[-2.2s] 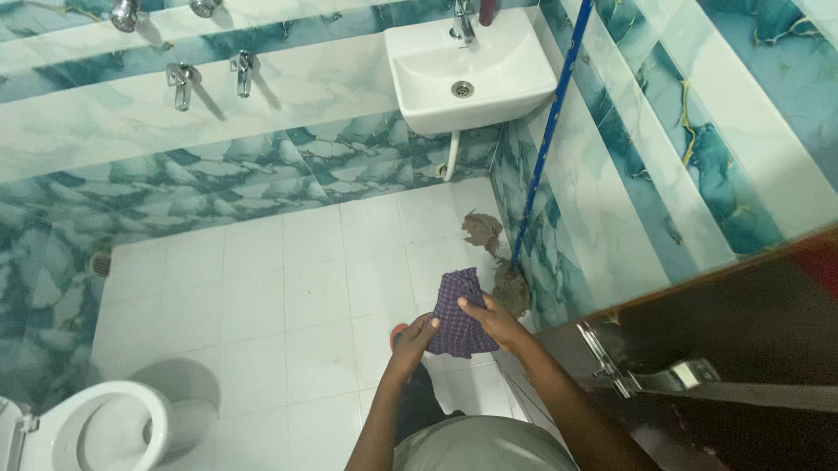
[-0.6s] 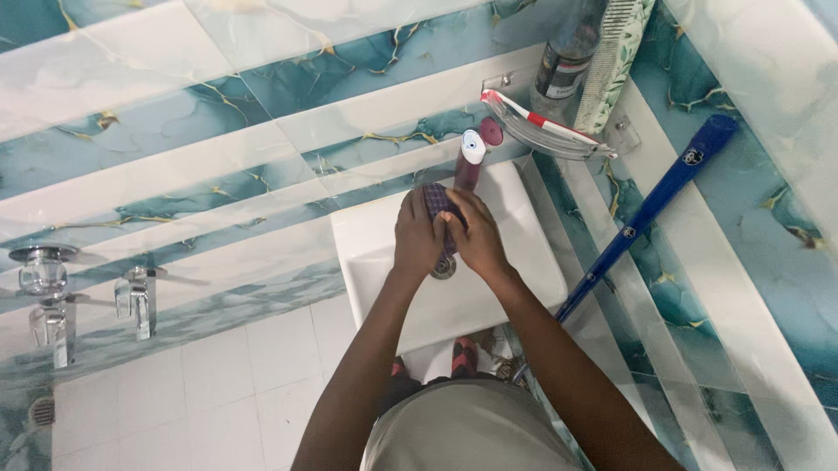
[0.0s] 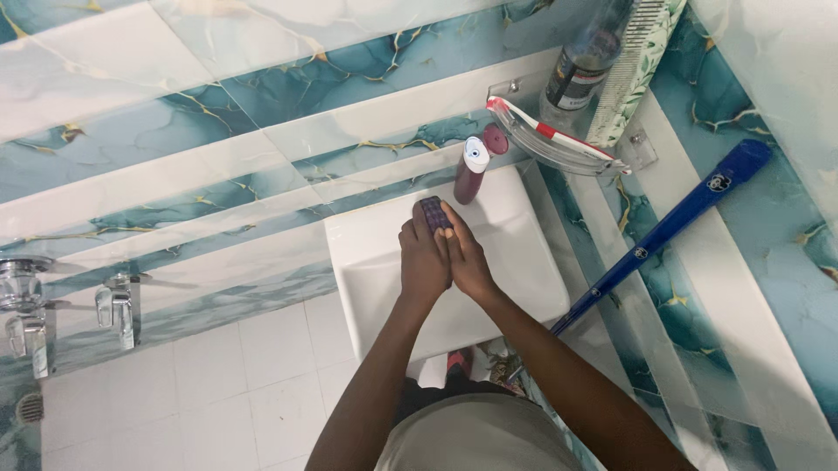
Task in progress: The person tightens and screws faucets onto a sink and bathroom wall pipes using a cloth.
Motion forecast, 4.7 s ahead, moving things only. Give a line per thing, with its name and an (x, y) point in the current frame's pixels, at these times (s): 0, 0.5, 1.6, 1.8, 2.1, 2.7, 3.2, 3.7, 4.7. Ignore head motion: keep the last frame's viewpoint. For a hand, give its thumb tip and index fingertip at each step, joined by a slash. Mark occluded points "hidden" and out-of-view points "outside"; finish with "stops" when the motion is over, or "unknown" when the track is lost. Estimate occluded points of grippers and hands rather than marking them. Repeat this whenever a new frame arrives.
purple checked cloth: (435, 217) (426, 197) (441, 224) (449, 261) (444, 259) (435, 263) (447, 277) (443, 271) (435, 197)
left hand: (439, 230)/(415, 203) (426, 211)/(409, 192) (438, 240)/(424, 216) (446, 277)/(433, 251) (431, 242)/(421, 226) (418, 239)/(409, 229) (434, 257)/(424, 256) (424, 241)/(418, 250) (434, 200)/(418, 179)
right hand: (449, 230)/(445, 206) (437, 206)/(437, 182) (447, 239)/(449, 211) (457, 270)/(458, 245) (445, 235)/(448, 216) (433, 237)/(435, 207) (446, 257)/(447, 253) (437, 244)/(437, 239) (435, 204)/(445, 176)

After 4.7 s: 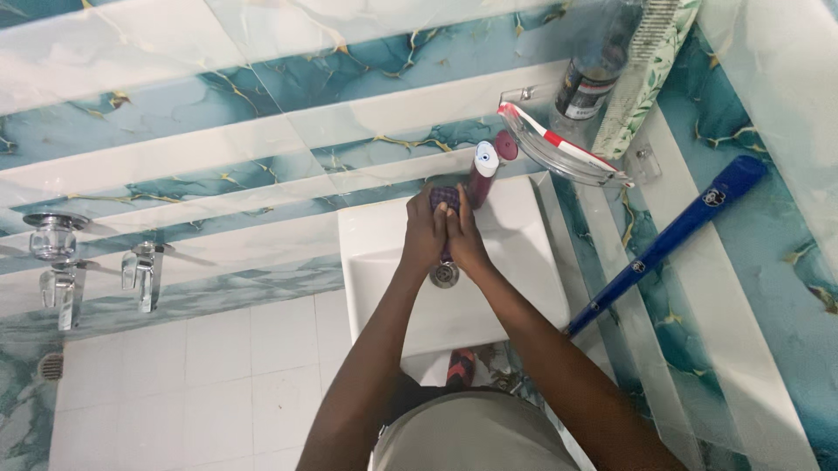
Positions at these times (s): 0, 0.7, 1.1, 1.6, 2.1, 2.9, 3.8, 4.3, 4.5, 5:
purple checked cloth: (445, 200) (435, 201) (435, 198) (457, 254) (449, 264) (456, 274) (429, 235) (434, 193) (440, 187) (463, 249)
left hand: (443, 203)/(429, 181) (427, 206)/(423, 195) (430, 208)/(418, 188) (455, 281)/(443, 255) (440, 244)/(433, 229) (446, 253)/(436, 258) (420, 181)/(415, 184) (432, 193)/(423, 184) (434, 191)/(429, 180) (468, 277)/(451, 244)
right hand: (445, 207)/(458, 181) (439, 209)/(448, 193) (439, 212)/(447, 185) (464, 273)/(468, 249) (452, 243)/(460, 211) (455, 252)/(457, 260) (435, 189)/(431, 185) (442, 196)/(437, 192) (444, 200)/(440, 200) (472, 263)/(470, 244)

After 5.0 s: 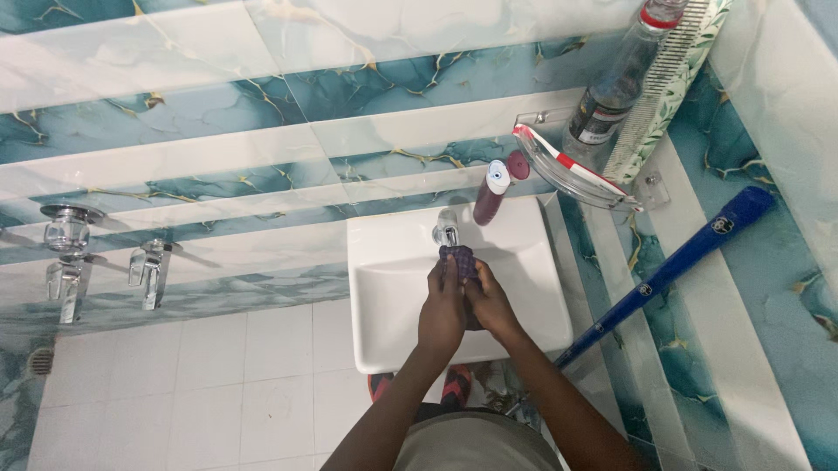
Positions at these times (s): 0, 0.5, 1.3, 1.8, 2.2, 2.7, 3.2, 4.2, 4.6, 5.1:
purple checked cloth: (458, 264) (451, 282) (444, 347) (290, 392) (213, 350) (198, 266) (208, 272) (211, 272) (216, 284) (186, 284)
left hand: (461, 293)/(447, 259) (441, 253)/(432, 254) (432, 336)/(428, 316) (273, 403)/(272, 378) (192, 353)/(176, 332) (190, 272)/(149, 249) (194, 263)/(187, 262) (190, 261)/(189, 261) (194, 269)/(196, 271) (173, 277)/(167, 272)
right hand: (467, 279)/(466, 260) (446, 249)/(455, 231) (450, 326)/(447, 311) (295, 381)/(302, 338) (233, 339)/(243, 323) (214, 260)/(241, 238) (217, 262)/(235, 259) (213, 255)/(239, 249) (217, 264)/(243, 259) (186, 273)/(205, 252)

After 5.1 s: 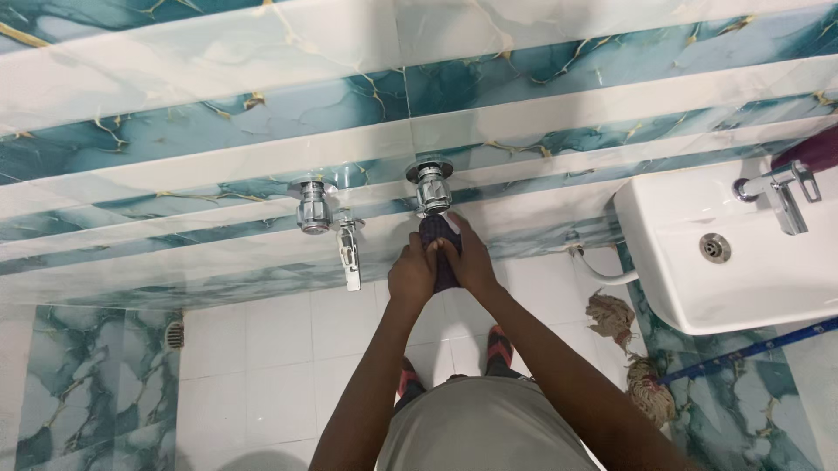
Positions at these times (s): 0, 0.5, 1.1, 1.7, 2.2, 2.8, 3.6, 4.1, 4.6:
purple checked cloth: (441, 249) (439, 255) (437, 235) (437, 245) (438, 265) (444, 268) (442, 270) (455, 284) (445, 267)
left hand: (436, 242)/(419, 238) (437, 258)/(419, 251) (427, 224)/(417, 232) (429, 231)/(419, 239) (433, 261)/(418, 260) (430, 243)/(424, 234) (426, 245)/(420, 246) (443, 282)/(427, 283) (440, 240)/(426, 237)
right hand: (443, 239)/(452, 218) (443, 249)/(446, 239) (436, 221)/(450, 218) (436, 232)/(449, 233) (440, 256)/(450, 251) (445, 245)/(444, 229) (441, 243)/(442, 230) (454, 282)/(459, 277) (433, 225)/(430, 232)

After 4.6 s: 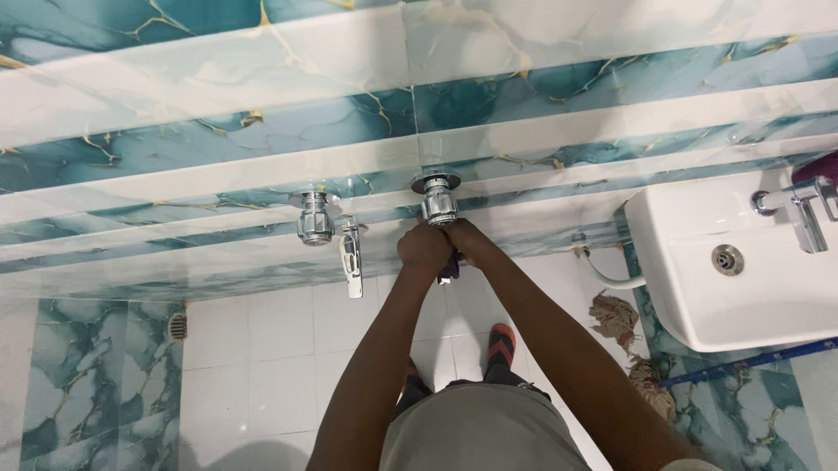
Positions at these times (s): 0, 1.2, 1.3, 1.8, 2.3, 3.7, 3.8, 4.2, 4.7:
purple checked cloth: (449, 266) (442, 247) (445, 258) (445, 271) (441, 308) (376, 267) (360, 239) (372, 289) (380, 284)
left hand: (444, 238)/(429, 235) (443, 270)/(426, 256) (443, 279)/(427, 271) (449, 250)/(424, 246) (449, 310)/(423, 300) (363, 234)/(346, 228) (367, 255)/(342, 241) (378, 302)/(356, 292) (379, 259)/(361, 258)
right hand: (437, 223)/(434, 229) (442, 252)/(441, 240) (444, 266)/(451, 249) (434, 242)/(440, 231) (439, 286)/(437, 290) (356, 223)/(346, 229) (354, 234)/(349, 238) (366, 283)/(365, 282) (356, 252)/(367, 232)

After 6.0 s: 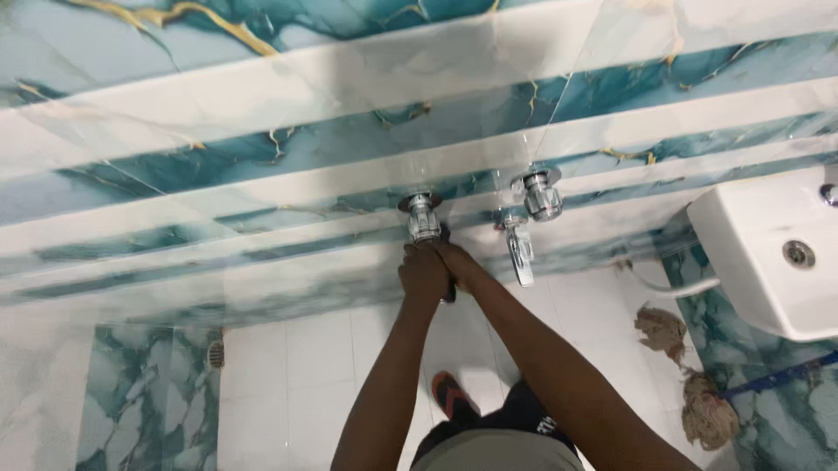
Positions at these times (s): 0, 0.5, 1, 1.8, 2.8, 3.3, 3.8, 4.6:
purple checked cloth: (448, 285) (449, 291) (436, 295) (432, 280) (432, 232) (428, 231) (419, 219) (439, 308)
left hand: (442, 256)/(423, 247) (445, 268)/(409, 243) (442, 319)/(411, 291) (445, 295)/(409, 280) (405, 221)/(352, 205) (449, 256)/(405, 205) (434, 246)/(401, 213) (431, 301)/(410, 281)
right hand: (428, 239)/(417, 246) (428, 240)/(414, 245) (429, 298)/(428, 292) (432, 279)/(426, 278) (436, 209)/(474, 189) (412, 214)/(416, 222) (418, 226)/(448, 228) (462, 285)/(464, 264)

